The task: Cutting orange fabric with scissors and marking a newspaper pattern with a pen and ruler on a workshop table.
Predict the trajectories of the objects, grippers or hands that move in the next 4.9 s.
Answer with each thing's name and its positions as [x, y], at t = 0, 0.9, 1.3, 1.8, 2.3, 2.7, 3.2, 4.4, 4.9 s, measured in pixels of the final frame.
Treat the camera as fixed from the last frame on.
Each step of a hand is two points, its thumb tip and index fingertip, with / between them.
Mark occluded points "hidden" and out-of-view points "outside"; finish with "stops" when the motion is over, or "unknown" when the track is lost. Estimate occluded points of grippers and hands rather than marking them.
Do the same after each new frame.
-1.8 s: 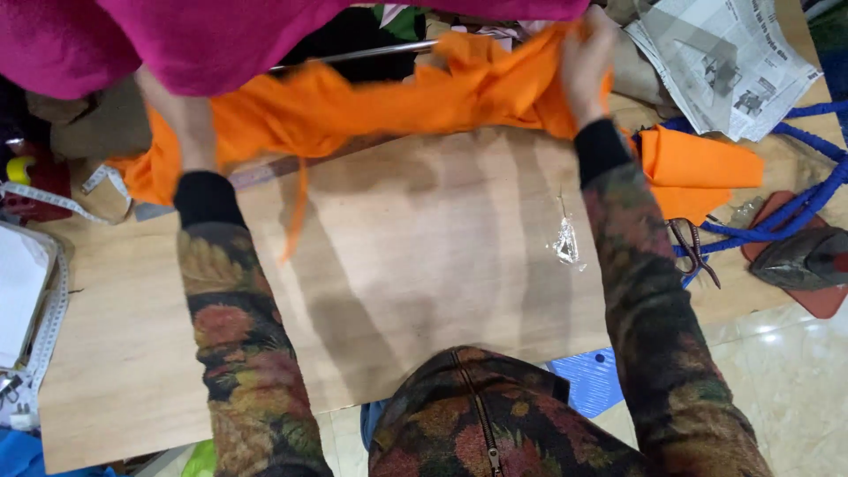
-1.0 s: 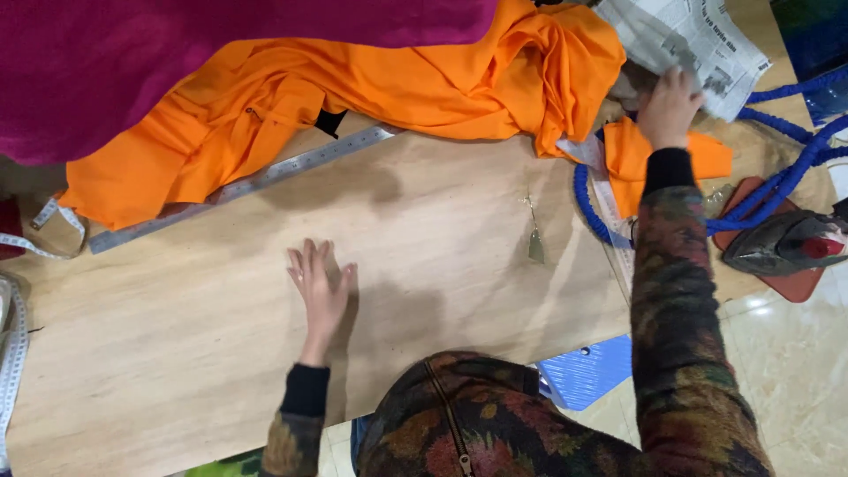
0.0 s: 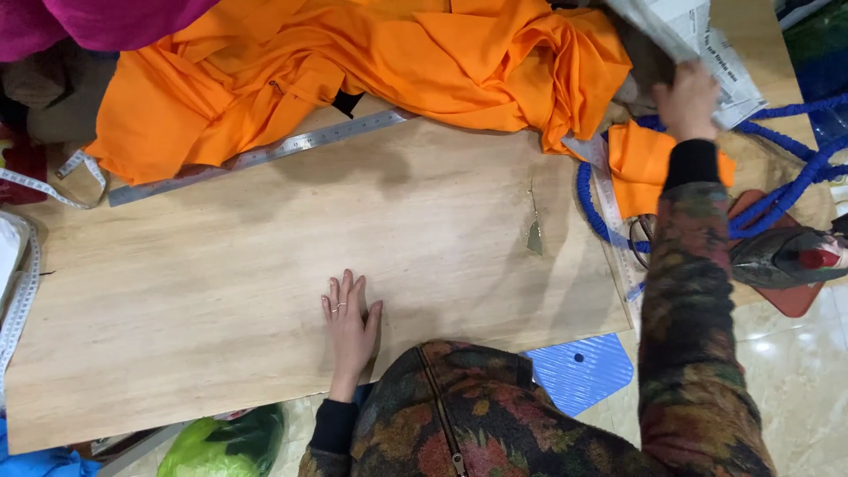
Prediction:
newspaper pattern: [696, 46] [376, 264] [423, 244] [428, 235] [317, 268] [332, 265] [340, 277] stops
clear plastic ruler: [617, 238] [617, 238] [617, 238] [617, 238] [617, 238] [624, 255] [622, 235] [515, 326] [511, 319]
blue pen: [636, 290] [636, 290] [636, 290] [636, 290] [658, 274] [634, 257] [632, 242] [530, 412] [516, 383]
left hand: [382, 304]/[364, 279] [313, 281]/[269, 269] [444, 327]/[428, 283] [371, 286]/[368, 275] [242, 333]/[198, 358] [424, 302]/[404, 268] [435, 302]/[411, 268] [490, 265]/[487, 231] [491, 265]/[487, 232]
right hand: [655, 85]/[677, 70] [452, 326]/[453, 310] [485, 281]/[487, 265] [640, 263]/[653, 256] [655, 277]/[680, 266] [648, 256]/[656, 250] [618, 252]/[640, 246] [518, 412]/[535, 390] [508, 374]/[524, 345]

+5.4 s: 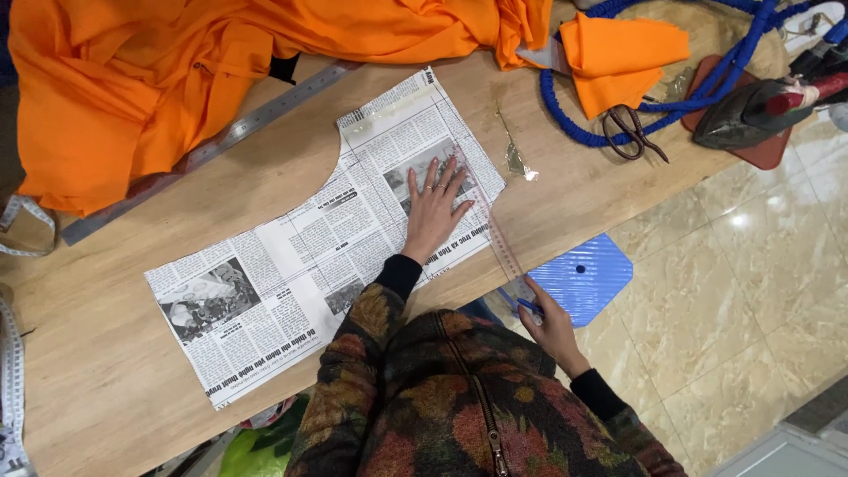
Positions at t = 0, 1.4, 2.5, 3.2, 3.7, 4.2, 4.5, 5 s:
left hand: [474, 200]/[465, 171] [472, 195]/[463, 164] [472, 192]/[462, 163] [471, 193]/[461, 162] [472, 193]/[456, 161] [472, 193]/[459, 162] [472, 199]/[457, 170] [432, 212]/[426, 186]

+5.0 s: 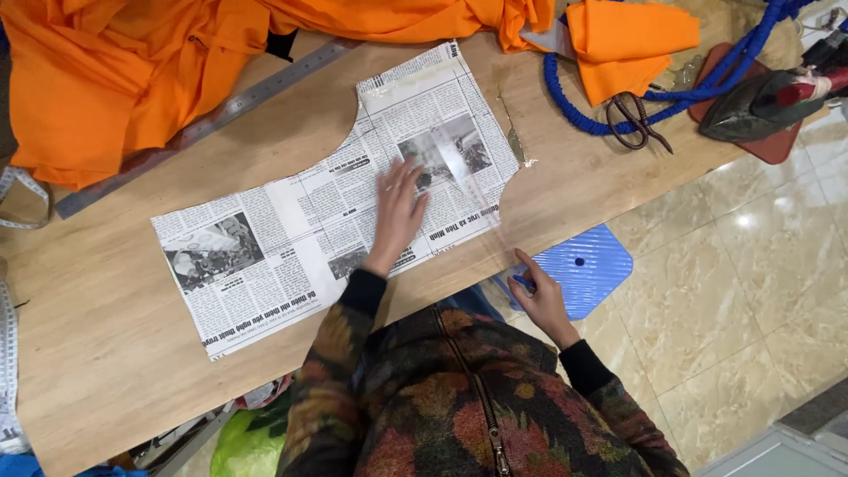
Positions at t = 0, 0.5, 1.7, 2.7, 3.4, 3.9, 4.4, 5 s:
newspaper pattern: [334, 215] [346, 212] [330, 200] [289, 213] stops
clear plastic ruler: [504, 245] [466, 254] [446, 258] [479, 251] [501, 234] [501, 234] [497, 230] [512, 221]
blue pen: [523, 282] [494, 296] [465, 294] [500, 279] [522, 268] [522, 261] [521, 258] [535, 257]
left hand: [428, 194]/[423, 166] [415, 212]/[390, 184] [405, 201]/[385, 166] [384, 203]/[362, 177] [437, 200]/[424, 170] [446, 172]/[433, 140] [439, 165]/[420, 134] [436, 155]/[414, 125]
right hand: [510, 283]/[517, 252] [479, 295]/[482, 263] [449, 299]/[455, 264] [488, 285]/[492, 250] [508, 270]/[515, 242] [515, 266]/[517, 240] [509, 262]/[515, 235] [520, 256]/[532, 232]

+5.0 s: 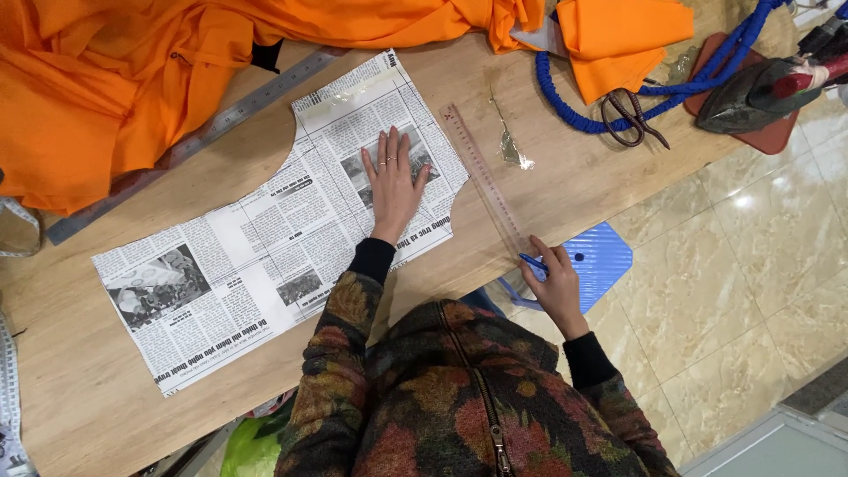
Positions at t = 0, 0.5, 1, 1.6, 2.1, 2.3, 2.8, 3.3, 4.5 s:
clear plastic ruler: [509, 228] [508, 228] [514, 236] [500, 242] [498, 243] [523, 243] stops
blue pen: [534, 264] [532, 264] [543, 259] [533, 280] [523, 282] [542, 269] [548, 265] [545, 267] [553, 244]
left hand: [429, 165]/[405, 135] [429, 164]/[406, 136] [432, 169]/[423, 146] stops
right hand: [519, 263]/[530, 239] [518, 263]/[526, 238] [518, 257]/[524, 232] [512, 279]/[517, 251] [509, 285]/[511, 254] [527, 268]/[532, 245] [539, 266]/[541, 241] [536, 271]/[537, 243] [547, 242]/[542, 226]

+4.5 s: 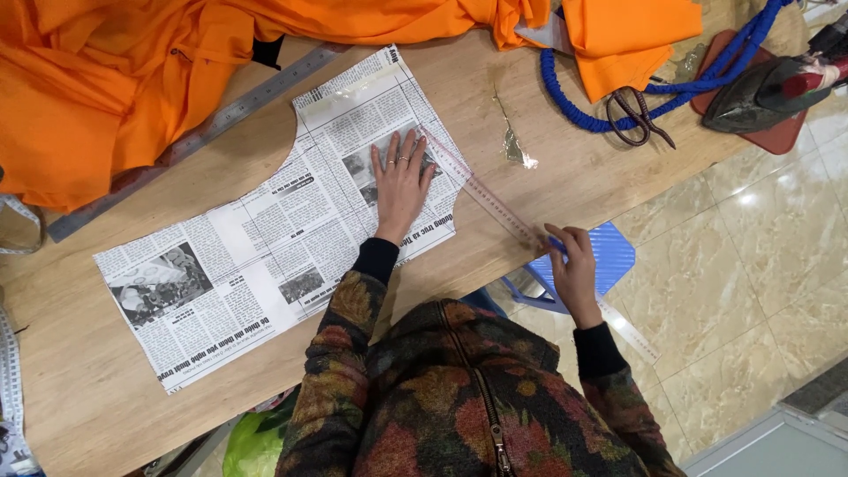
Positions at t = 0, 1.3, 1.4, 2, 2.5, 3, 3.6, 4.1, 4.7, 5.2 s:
blue pen: [558, 245] [531, 201] [521, 196] [463, 128] [450, 125] [495, 165] [499, 168] [447, 120] [464, 139] [446, 122]
left hand: [434, 164]/[424, 139] [468, 178]/[423, 137] stops
right hand: [551, 243]/[547, 227] [537, 190]/[511, 184] [520, 178]/[502, 173] [450, 127]/[448, 118] [436, 124]/[433, 118] [478, 163]/[479, 165] [482, 166]/[481, 164] [433, 119]/[432, 122] [450, 138]/[449, 139] [431, 122]/[430, 122]

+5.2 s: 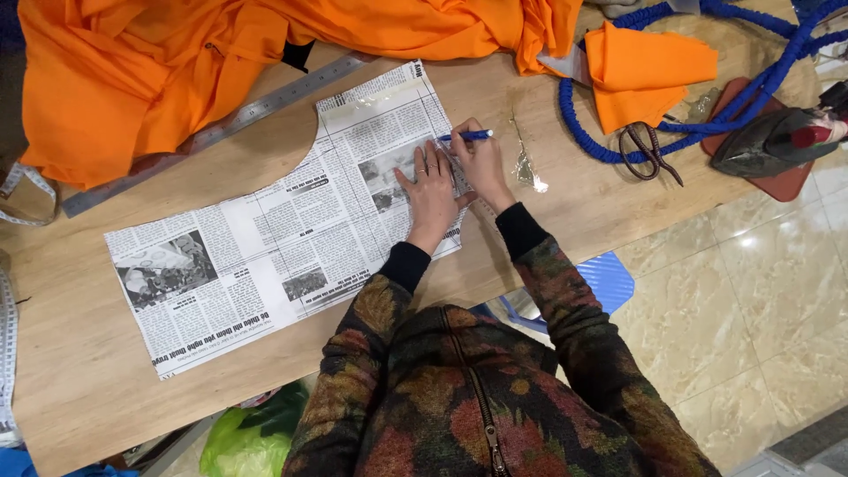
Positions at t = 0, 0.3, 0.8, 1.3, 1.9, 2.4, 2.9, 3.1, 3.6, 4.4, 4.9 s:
clear plastic ruler: [488, 216] [488, 216] [488, 216] [552, 267] [541, 207] [516, 143] [539, 130] [539, 130] [539, 130] [539, 130] hidden
blue pen: [466, 135] [495, 167] [557, 242] [562, 281] [565, 221] [531, 152] [534, 198] [555, 236] [571, 323] [488, 287] [461, 278]
left hand: [480, 196]/[440, 150] [479, 197]/[440, 152] [478, 195]/[441, 150] [472, 203]/[447, 159] [385, 275]/[389, 246] [393, 296]/[373, 280] [415, 321]/[391, 308] [423, 358]/[406, 343] [457, 419]/[444, 401] [355, 422]/[341, 425] [313, 391]/[295, 386]
right hand: [452, 134]/[451, 134] [481, 166]/[482, 167] [558, 243]/[555, 233] [544, 282]/[560, 264] [548, 223]/[557, 201] [522, 152]/[522, 134] [516, 194]/[513, 180] [537, 231]/[536, 221] [562, 319]/[559, 313] [464, 293]/[464, 281] [444, 275]/[439, 261]

